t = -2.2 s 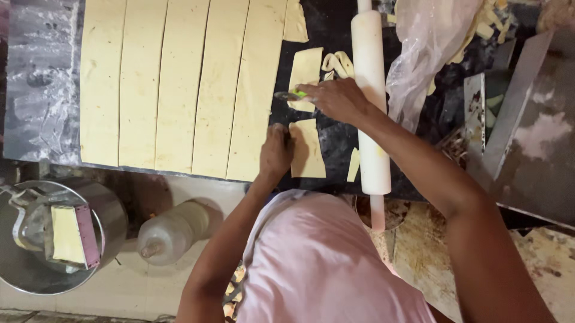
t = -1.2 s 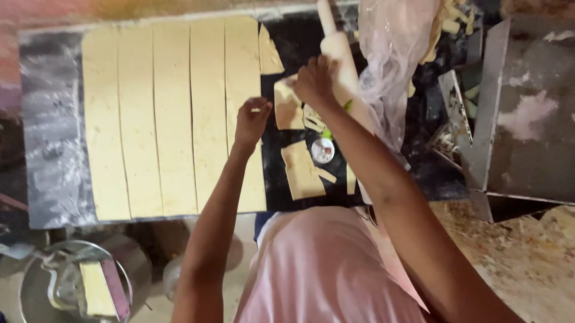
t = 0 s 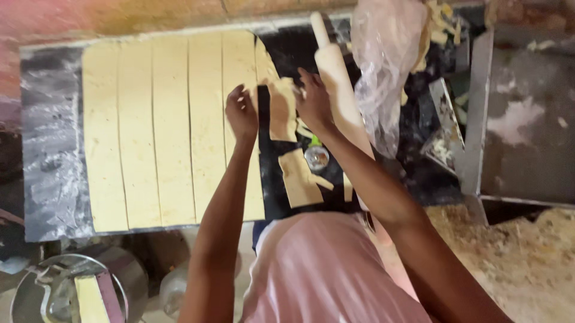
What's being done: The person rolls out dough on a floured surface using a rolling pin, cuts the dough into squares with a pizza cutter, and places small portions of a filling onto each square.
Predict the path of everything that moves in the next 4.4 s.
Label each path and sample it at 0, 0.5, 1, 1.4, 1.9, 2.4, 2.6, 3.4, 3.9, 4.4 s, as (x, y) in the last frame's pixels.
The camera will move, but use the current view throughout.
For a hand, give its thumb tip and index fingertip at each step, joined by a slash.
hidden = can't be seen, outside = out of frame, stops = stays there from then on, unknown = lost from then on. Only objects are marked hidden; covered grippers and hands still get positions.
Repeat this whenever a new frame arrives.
pizza cutter with green handle: (316, 150) (311, 153) (254, 121) (96, 204) (82, 219) (121, 220) (150, 220) (264, 228) (341, 164) (343, 153)
left hand: (248, 92)/(243, 85) (273, 216)/(260, 190) (264, 222)/(255, 192) (126, 234)/(117, 231) (119, 224)/(114, 224) (129, 226)/(125, 225) (146, 226)/(141, 226) (185, 233)/(173, 232) (174, 242)/(171, 243) (157, 233)/(155, 235)
right hand: (296, 87)/(300, 77) (326, 141)/(320, 141) (278, 127)/(274, 114) (124, 200)/(117, 191) (109, 215)/(98, 204) (149, 218)/(137, 205) (175, 218)/(164, 205) (294, 222)/(273, 213) (348, 167)/(346, 154) (359, 155)/(360, 143)

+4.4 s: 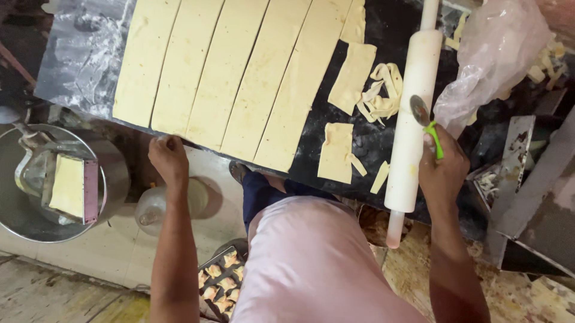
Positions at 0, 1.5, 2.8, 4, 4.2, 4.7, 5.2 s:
pizza cutter with green handle: (429, 126) (345, 56) (130, 46) (244, 83) (267, 98) (268, 54) outside
left hand: (174, 137)/(171, 138) (245, 152)/(247, 139) (287, 165)/(294, 142) (255, 159)/(258, 140) (273, 160)/(276, 138) (276, 154)/(280, 131) (203, 133)/(200, 115)
right hand: (431, 136)/(436, 125) (347, 71)/(351, 54) (141, 45)/(140, 42) (252, 87)/(253, 80) (279, 102)/(275, 93) (281, 63)/(274, 52) outside

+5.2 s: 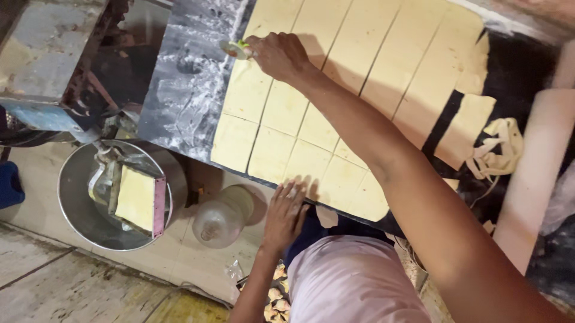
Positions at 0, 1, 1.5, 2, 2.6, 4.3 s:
pizza cutter with green handle: (241, 48) (376, 113) (429, 106) outside (333, 23) hidden
left hand: (308, 207)/(306, 189) (335, 217)/(337, 201) (314, 183)/(302, 157) (326, 167)/(306, 137) (325, 172)/(304, 142) (324, 161)/(303, 131)
right hand: (250, 49)/(251, 45) (394, 121)/(391, 110) (444, 120)/(437, 107) outside (344, 21)/(341, 19) outside

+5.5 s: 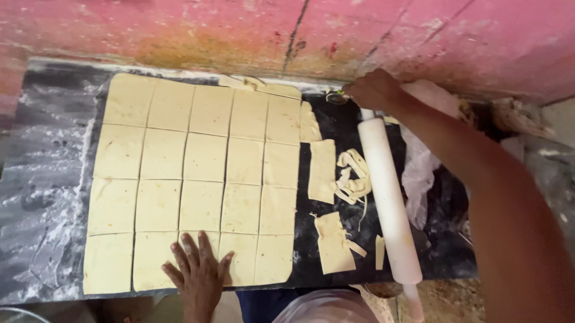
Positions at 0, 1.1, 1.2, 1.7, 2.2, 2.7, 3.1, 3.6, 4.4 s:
pizza cutter with green handle: (342, 94) (349, 128) stops
triangular dough scrap: (309, 125) (292, 124) (316, 112) (338, 122) (329, 112) stops
long dough edge trimmings: (259, 86) (256, 69) (278, 64) (357, 96) (366, 113) stops
empty metal tray with white patch: hidden hidden hidden (540, 300) (540, 300) (540, 300) (551, 276) (502, 221) (517, 270)
metal tray with boiled eggs: hidden hidden hidden (461, 266) (461, 266) (461, 266) (461, 266) (461, 266) (442, 305)
left hand: (231, 255)/(200, 232) (255, 70)/(255, 63) (272, 64)/(265, 56) (354, 105)/(355, 87) (344, 237)/(350, 234) (422, 269)/(424, 252) (455, 264)/(443, 248) (407, 221)/(403, 206) (458, 255)/(443, 241)
right hand: (357, 95)/(348, 91) (295, 129)/(309, 112) (325, 110)/(334, 100) (344, 206)/(351, 195) outside outside (490, 295)/(510, 315) outside (505, 319)/(495, 313)

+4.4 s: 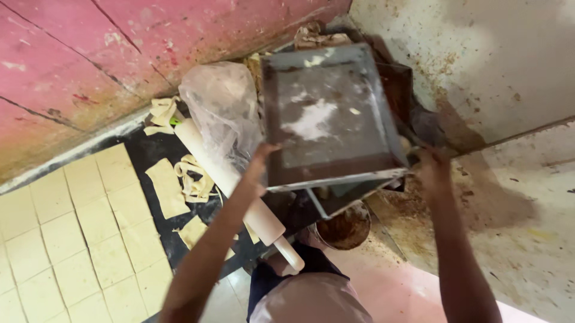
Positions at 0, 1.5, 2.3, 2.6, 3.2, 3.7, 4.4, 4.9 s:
empty metal tray with white patch: (328, 117) (215, 119) stops
metal tray with boiled eggs: (350, 184) (261, 157) stops
portion of red-brown filling: hidden hidden hidden (388, 126) (382, 76) (295, 131) (106, 267) (103, 275)
left hand: (274, 147)/(282, 140) (116, 213)/(99, 209) (130, 219)/(115, 215) (136, 231)/(120, 225) (132, 305)/(114, 303) outside outside outside
right hand: (418, 150)/(412, 151) (370, 80)/(388, 60) (374, 90)/(392, 64) (367, 134)/(368, 130) (379, 79)/(383, 67) (304, 103)/(286, 92) (137, 273)/(127, 267) (151, 262)/(144, 256)

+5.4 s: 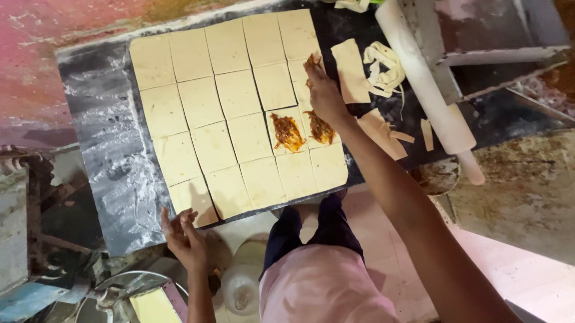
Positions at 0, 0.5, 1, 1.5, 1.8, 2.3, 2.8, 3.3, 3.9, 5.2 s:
portion of red-brown filling: (313, 66) (307, 82) (290, 79) stops
portion of red-brown filling: hidden hidden hidden (565, 91) outside (462, 52) (227, 64) (213, 84) (206, 79) (206, 79)
portion of red-brown filling: hidden hidden hidden hidden hidden hidden hidden hidden (211, 41) (263, 7)
left hand: (184, 219)/(164, 208) (189, 202)/(169, 191) (292, 131)/(280, 115) (291, 111)/(272, 98) (311, 123)/(310, 123) (236, 205)/(210, 198) (152, 225)/(127, 220) (104, 239)/(83, 234) (93, 231)/(72, 224) (255, 103)/(239, 73)
right hand: (314, 86)/(307, 71) (320, 84)/(316, 75) outside (522, 97)/(537, 90) outside outside (227, 70)/(218, 69) (231, 90)/(232, 85) (206, 53)/(209, 41) (560, 72)/(559, 68)

